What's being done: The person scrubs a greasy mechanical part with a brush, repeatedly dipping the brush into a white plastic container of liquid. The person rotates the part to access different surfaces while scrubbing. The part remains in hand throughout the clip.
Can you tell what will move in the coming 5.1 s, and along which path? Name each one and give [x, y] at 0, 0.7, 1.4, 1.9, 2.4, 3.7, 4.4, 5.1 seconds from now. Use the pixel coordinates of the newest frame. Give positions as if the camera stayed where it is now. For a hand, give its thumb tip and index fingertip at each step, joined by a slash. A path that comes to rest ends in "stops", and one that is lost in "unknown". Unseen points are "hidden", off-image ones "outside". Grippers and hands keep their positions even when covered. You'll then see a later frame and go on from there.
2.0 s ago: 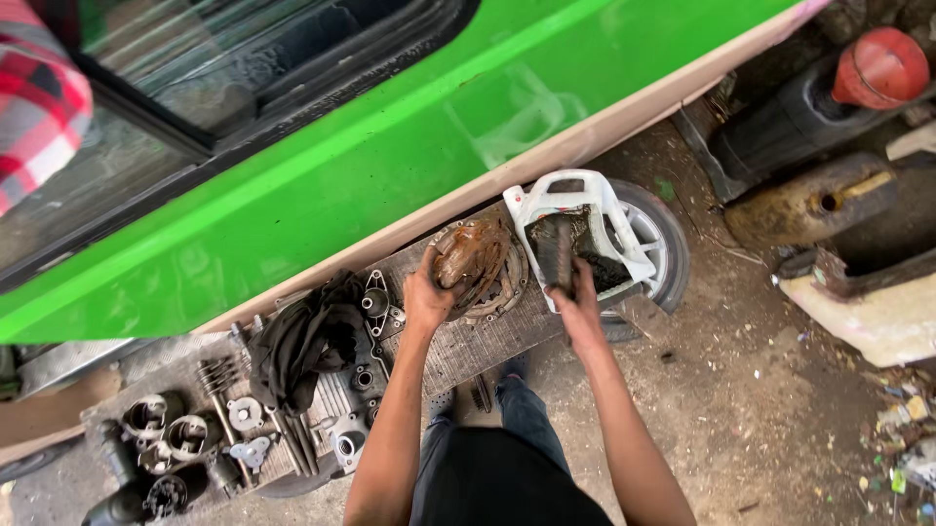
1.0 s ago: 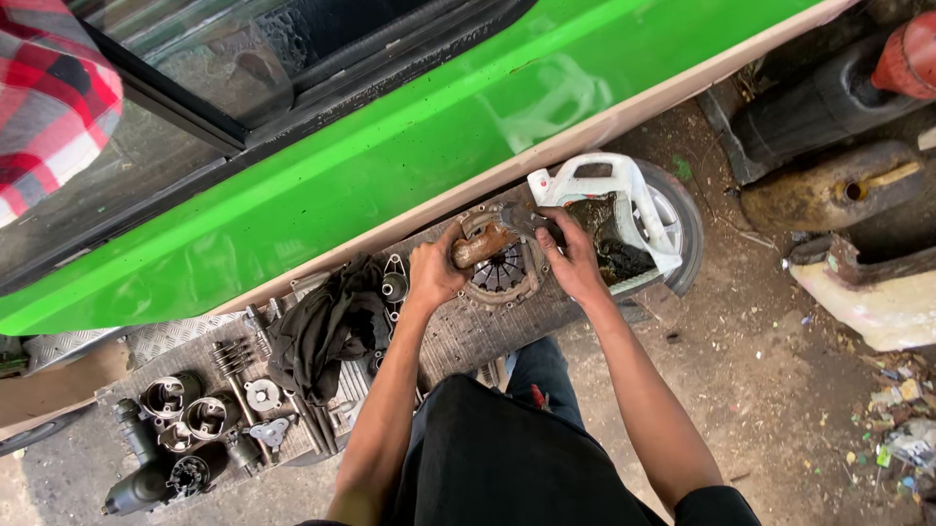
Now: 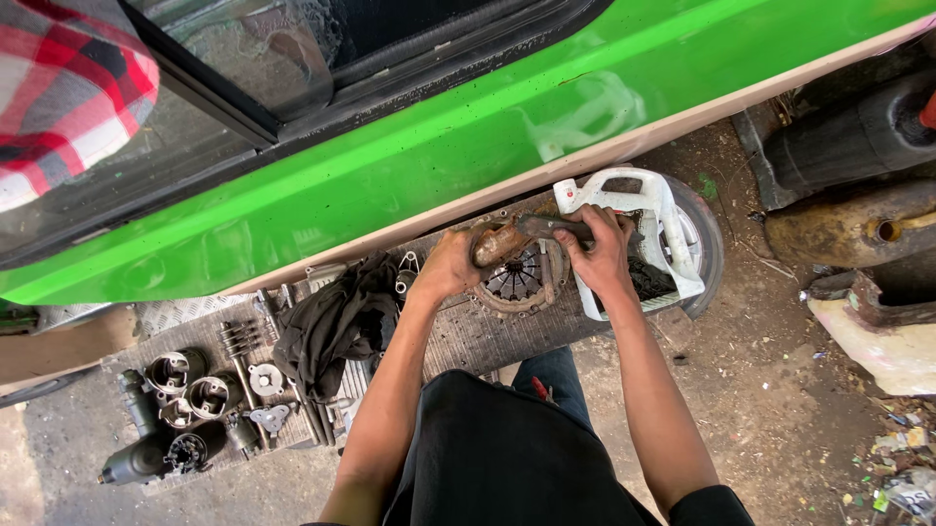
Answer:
rusty brown metal engine part: [500, 243] [519, 231] [526, 224] stops
dark scrubbing brush: [556, 228] [547, 251] [556, 237] [550, 235] [588, 219] [577, 205] [572, 203] [567, 218]
left hand: [490, 270]/[495, 230] [507, 284]/[518, 221] [509, 275]/[517, 214] [512, 275]/[521, 207] [512, 274]/[521, 214] [514, 257]/[508, 231] [513, 251]/[499, 234] [507, 259]/[505, 237]
right hand: [555, 235]/[569, 225] [555, 254]/[566, 244] [557, 247]/[564, 234] [564, 238]/[569, 230] [573, 225]/[584, 210] [571, 214]/[578, 202] [566, 210]/[574, 196] [566, 218]/[576, 212]

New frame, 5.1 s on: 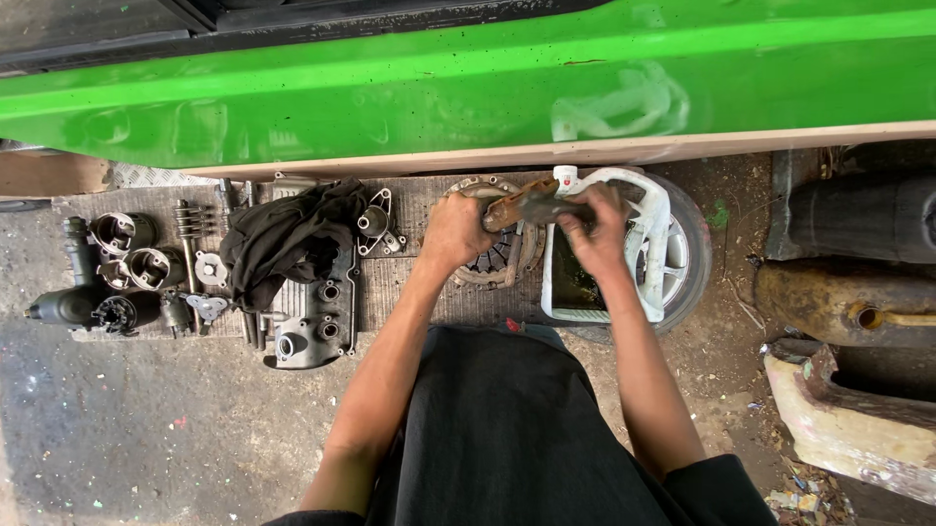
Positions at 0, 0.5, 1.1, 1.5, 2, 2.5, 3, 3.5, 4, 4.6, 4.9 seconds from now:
dark scrubbing brush: [559, 210] [560, 213] [546, 213] [558, 203] [581, 196] [548, 200] [583, 191] [547, 201] [586, 188] [562, 193] [552, 200]
left hand: [480, 237]/[486, 211] [485, 230]/[496, 197] [487, 227]/[498, 189] [491, 227]/[477, 214] [488, 226]/[484, 203] [487, 228]/[484, 206] [493, 228]/[484, 211] [490, 226]/[497, 194] [493, 229]/[488, 206] [489, 229]/[494, 198] [488, 225]/[500, 193]
right hand: [557, 211]/[571, 207] [554, 217]/[571, 212] [547, 226]/[564, 212] [562, 210]/[573, 194] [567, 200]/[581, 192] [556, 209]/[569, 194] [568, 201]/[581, 186] [559, 212]/[573, 191] [570, 197]/[583, 188] [560, 202]/[574, 189] [557, 211]/[572, 196]

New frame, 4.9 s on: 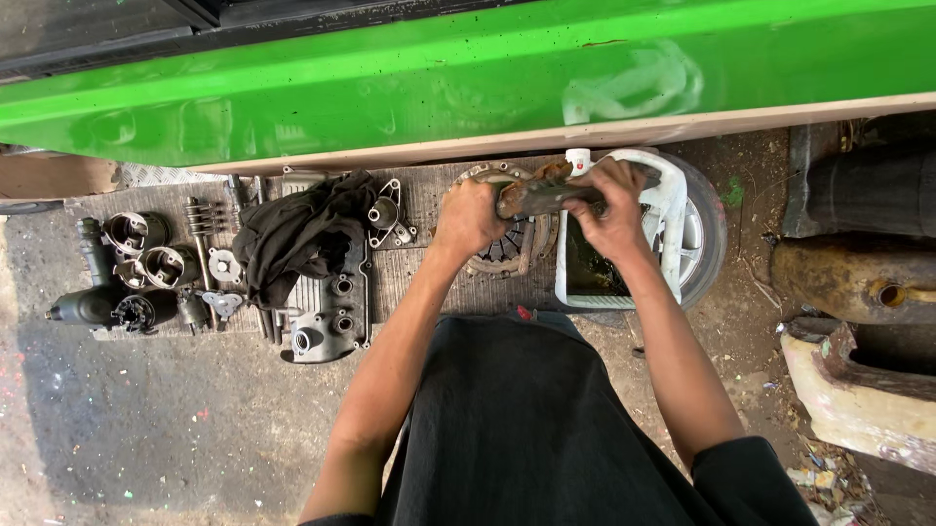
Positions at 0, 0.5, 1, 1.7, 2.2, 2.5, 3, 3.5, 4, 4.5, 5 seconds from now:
dark scrubbing brush: [562, 196] [586, 196] [571, 197] [578, 197] [574, 199] [565, 203] [550, 212] [580, 188] [565, 194] [549, 207] [588, 187]
left hand: [498, 222]/[509, 190] [507, 226]/[497, 212] [506, 226]/[515, 191] [505, 226]/[499, 198] [502, 222]/[499, 196] [507, 225]/[500, 196] [495, 224]/[487, 221] [499, 224]/[487, 207] [500, 226]/[487, 212] [502, 227]/[501, 193] [494, 227]/[496, 198]
right hand: [567, 206]/[582, 191] [577, 203]/[593, 194] [572, 206]/[590, 194] [568, 208]/[583, 199] [566, 205]/[583, 198] [563, 202]/[580, 200] [554, 220]/[567, 210] [571, 199]/[579, 198] [561, 199]/[574, 195] [559, 206]/[569, 192] [575, 197]/[584, 188]

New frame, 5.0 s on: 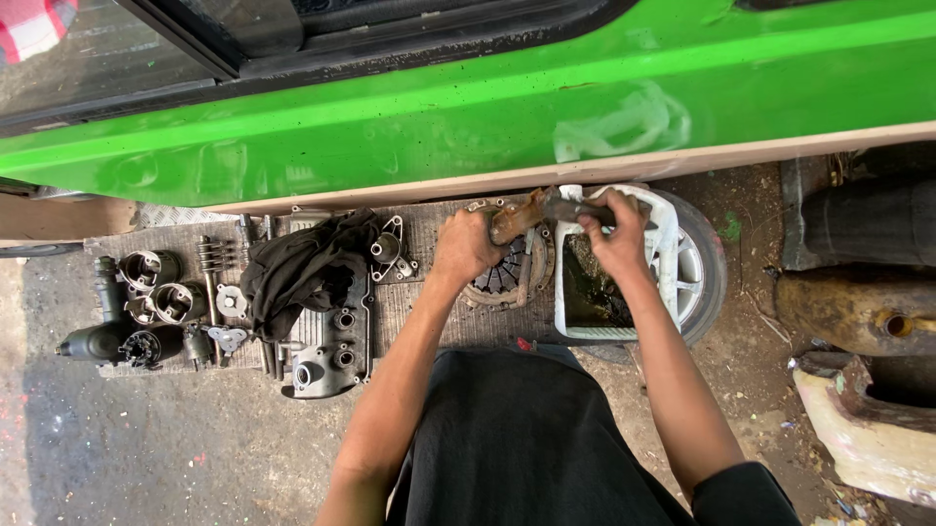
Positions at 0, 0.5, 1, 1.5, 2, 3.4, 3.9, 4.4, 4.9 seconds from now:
rusty brown metal engine part: [516, 218] [507, 219] [476, 231] [513, 229] [501, 224] [485, 223] stops
dark scrubbing brush: [581, 212] [573, 219] [593, 234] [580, 211] [539, 205] [543, 208] [545, 210] [550, 206] [544, 218]
left hand: [491, 251]/[492, 222] [491, 247]/[488, 199] [458, 261]/[460, 226] [469, 246]/[477, 242] [481, 244]/[483, 195] [450, 251]/[457, 224] [453, 253]/[455, 233] stops
right hand: [568, 221]/[577, 213] [573, 221]/[587, 211] [592, 240]/[604, 239] [566, 225]/[588, 192] [520, 255]/[536, 202] [541, 216]/[561, 208] [541, 206]/[557, 206] [542, 211]/[564, 203] [544, 215]/[565, 212]

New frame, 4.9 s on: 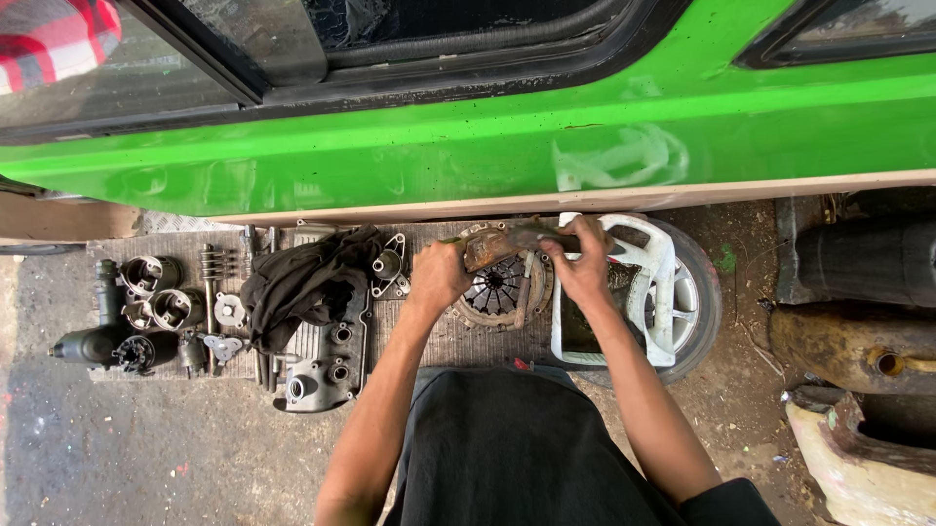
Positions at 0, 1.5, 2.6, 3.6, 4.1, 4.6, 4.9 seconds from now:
dark scrubbing brush: [546, 238] [544, 231] [551, 230] [558, 232] [529, 239] [527, 236] [545, 228]
right hand: [546, 236]/[566, 234] [540, 239]/[564, 235] [539, 237]/[562, 232] [549, 239]/[566, 237] [537, 247]/[551, 229] [525, 239]/[539, 232] [536, 230]/[555, 221]

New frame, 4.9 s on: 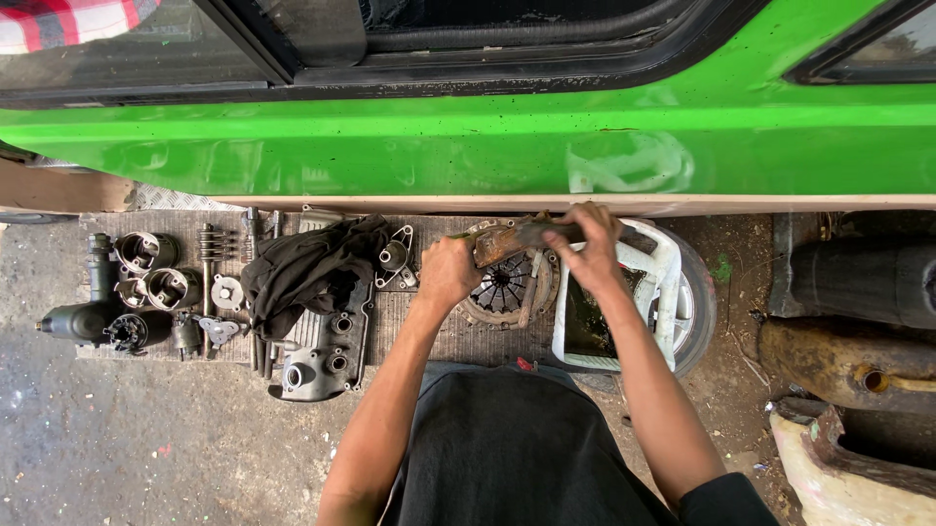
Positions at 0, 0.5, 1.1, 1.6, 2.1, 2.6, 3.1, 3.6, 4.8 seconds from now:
dark scrubbing brush: [554, 232] [560, 232] [529, 244] [566, 234] [557, 234] [538, 241] [558, 249] [562, 248] [541, 236]
right hand: [546, 234]/[564, 227] [545, 236]/[561, 222] [529, 255]/[546, 240] [550, 236]/[566, 232] [546, 236]/[558, 231] [539, 258]/[552, 238] [537, 259]/[558, 248] [548, 250]/[567, 248] [543, 245]/[554, 227]

